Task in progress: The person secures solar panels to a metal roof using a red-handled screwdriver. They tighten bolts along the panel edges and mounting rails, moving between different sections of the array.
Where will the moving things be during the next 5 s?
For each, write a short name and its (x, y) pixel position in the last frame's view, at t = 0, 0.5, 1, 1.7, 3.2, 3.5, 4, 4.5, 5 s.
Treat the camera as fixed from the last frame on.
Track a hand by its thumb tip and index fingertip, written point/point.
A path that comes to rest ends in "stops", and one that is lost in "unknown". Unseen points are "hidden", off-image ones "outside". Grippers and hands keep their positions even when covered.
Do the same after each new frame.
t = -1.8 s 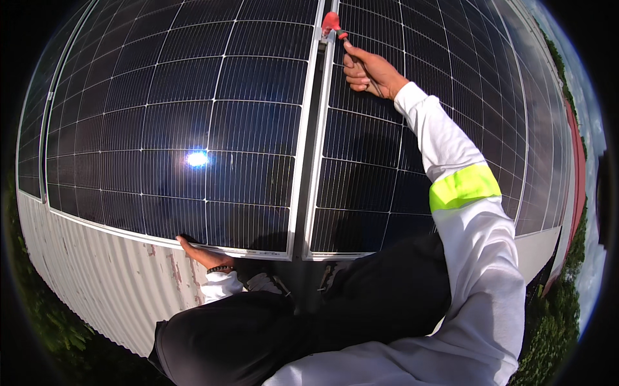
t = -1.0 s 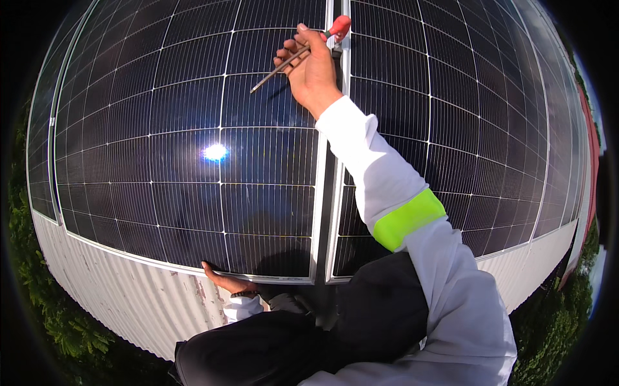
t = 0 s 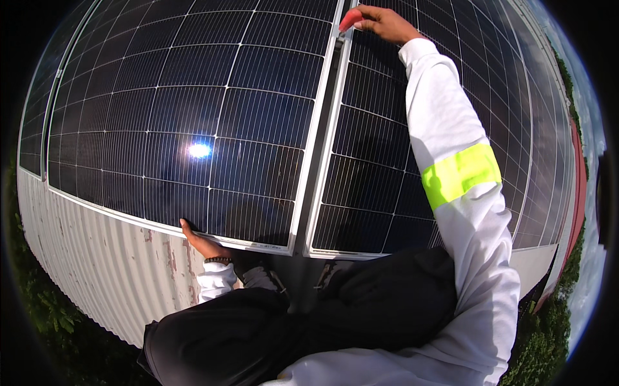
red-handled screwdriver (hex key): (355, 16) (353, 17) (352, 18) (356, 17) (361, 29) (360, 28) (385, 10) (475, 220) hidden
left hand: (181, 220)/(188, 212) (181, 221)/(187, 213) (180, 222)/(185, 213) (179, 223)/(185, 212) (181, 215)/(195, 196) (185, 211)/(198, 194) (174, 228)/(186, 226) (143, 269)/(151, 279) unknown
right hand: (356, 25)/(349, 21) (367, 17)/(350, 19) (355, 25)/(350, 15) (375, 17)/(388, 20) (375, 39)/(388, 57) (379, 42)/(385, 59) (390, 26)/(389, 52) (455, 242)/(455, 233) unknown

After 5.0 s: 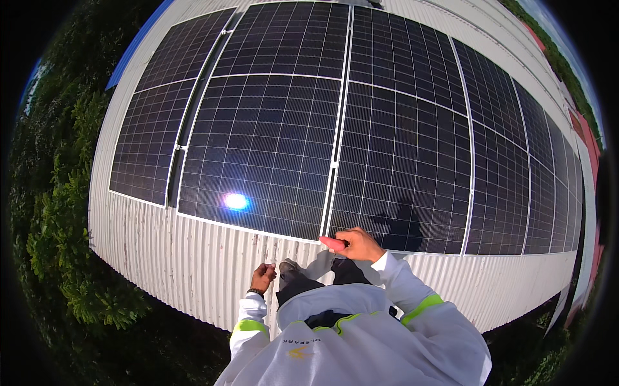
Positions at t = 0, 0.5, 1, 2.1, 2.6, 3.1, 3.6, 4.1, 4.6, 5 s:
red-handled screwdriver (hex key): (336, 244) (254, 260) (322, 242) (148, 186) (117, 177) (102, 159) (108, 152) (119, 149) (111, 141) (112, 142)
left hand: (272, 263)/(273, 268) (232, 324)/(238, 327) (217, 322)/(225, 322) (153, 299)/(157, 302) (90, 234)/(94, 237) (80, 188)/(82, 191) (95, 160)/(96, 162) (107, 162)/(109, 164) stops
right hand: (331, 251)/(343, 244) (251, 276)/(257, 262) (314, 246)/(331, 237) (145, 191)/(152, 186) (115, 180)/(119, 178) (99, 160)/(103, 161) (107, 151)/(109, 154) (118, 149)/(120, 151) (110, 142)/(111, 143) (111, 143)/(112, 145)

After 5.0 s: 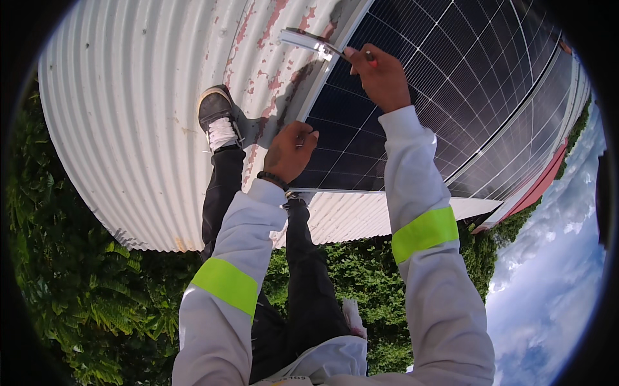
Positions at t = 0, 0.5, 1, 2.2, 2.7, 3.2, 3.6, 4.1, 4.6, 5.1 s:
red-handled screwdriver (hex key): (368, 58) (334, 93) (336, 60) (333, 56) (331, 58) (329, 62) (330, 58) (334, 63) (308, 65) (342, 61)
left hand: (316, 136)/(309, 131) (298, 109)/(289, 103) (321, 100)/(315, 110) (336, 109)/(326, 121) (326, 117)/(315, 126) (300, 112)/(286, 118) (329, 104)/(319, 120) (337, 97)/(329, 117) (390, 45)/(399, 58) (369, 133)/(358, 138)
right hand: (345, 51)/(356, 71) (333, 68)/(330, 72) (332, 61)/(339, 55) (329, 59)/(337, 58) (325, 58)/(333, 58) (326, 57)/(335, 60) (321, 48)/(335, 47) (333, 41)/(328, 49) (309, 62)/(313, 57) (383, 55)/(389, 62)

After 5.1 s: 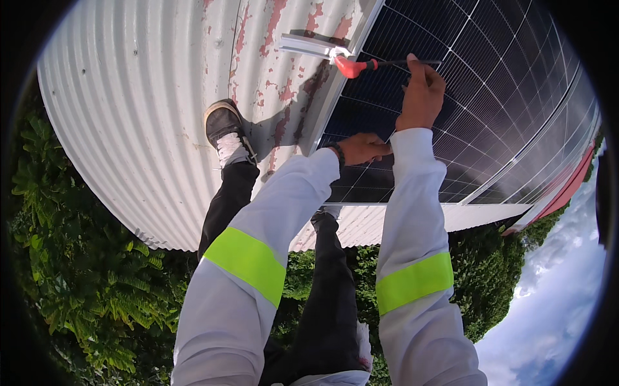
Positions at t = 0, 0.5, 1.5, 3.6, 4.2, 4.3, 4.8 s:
red-handled screwdriver (hex key): (360, 67) (373, 61) (326, 28) (344, 253) (398, 310) (402, 317) (457, 304)
left hand: (394, 152)/(382, 154) (338, 239)/(329, 220) (318, 217)/(309, 203) (274, 227)/(269, 219) (399, 297)/(397, 287) (415, 306)/(413, 297) (470, 293)/(464, 293)
right hand: (409, 58)/(416, 66) outside/(402, 17) (290, 40)/(325, 17) (341, 260)/(340, 251) (397, 312)/(394, 309) (403, 316)/(401, 313) (455, 315)/(462, 303)

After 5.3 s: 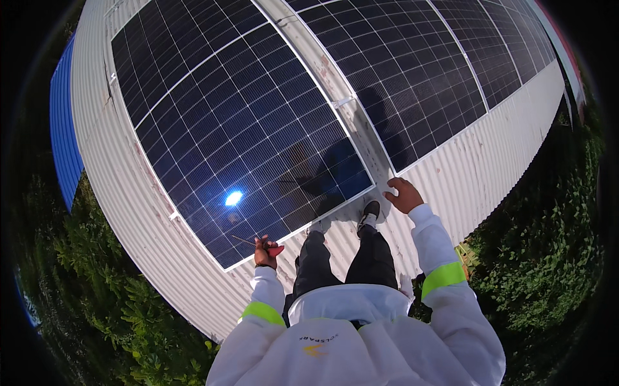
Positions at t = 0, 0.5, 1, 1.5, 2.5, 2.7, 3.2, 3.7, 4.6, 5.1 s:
red-handled screwdriver (hex key): (272, 250) (310, 271) (298, 243) hidden hidden hidden hidden hidden hidden hidden
solar panel: (227, 111) (227, 111) (227, 111) (259, 162) (263, 160) (266, 160) (268, 169) (273, 174) (289, 164) (269, 167)
small silver panel clamp: (335, 104) (335, 104) (335, 105) (348, 94) (344, 104) (337, 106) hidden hidden hidden hidden
left hand: (253, 238)/(265, 236) (293, 261)/(295, 265) (283, 243)/(280, 246) (279, 238)/(276, 237) (282, 235)/(278, 233) (283, 236)/(279, 234) (285, 235)/(282, 235) (282, 223)/(278, 223) (275, 218)/(272, 217) (275, 220)/(273, 219)
right hand: (384, 194)/(388, 184) (367, 129)/(365, 122) (336, 102)/(331, 93) (349, 89)/(343, 81) (340, 98)/(337, 92) (333, 99)/(332, 93) (331, 97)/(330, 91) (374, 122)/(373, 110) (377, 187)/(373, 186) (383, 186)/(383, 188)

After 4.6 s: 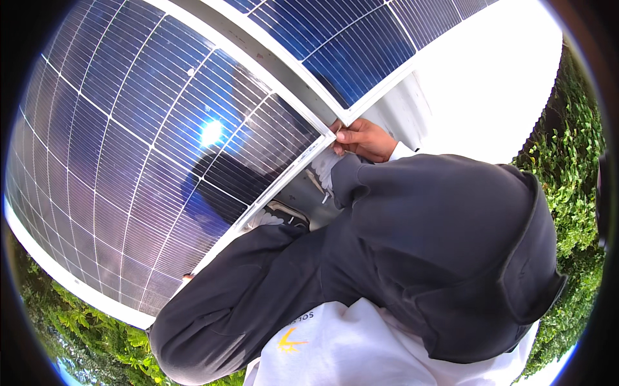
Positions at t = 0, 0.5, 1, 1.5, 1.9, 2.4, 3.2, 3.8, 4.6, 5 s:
solar panel: (131, 150) (136, 151) (140, 156) (121, 154) (75, 147) stops
left hand: (158, 251)/(160, 243) (161, 252)/(163, 245) (167, 255)/(169, 248) (186, 269)/(187, 261) (139, 302)/(136, 292) unknown
right hand: (336, 134)/(326, 133) (353, 130)/(354, 134) (395, 142)/(399, 137) (335, 130)/(329, 126) (327, 58)/(321, 32) unknown

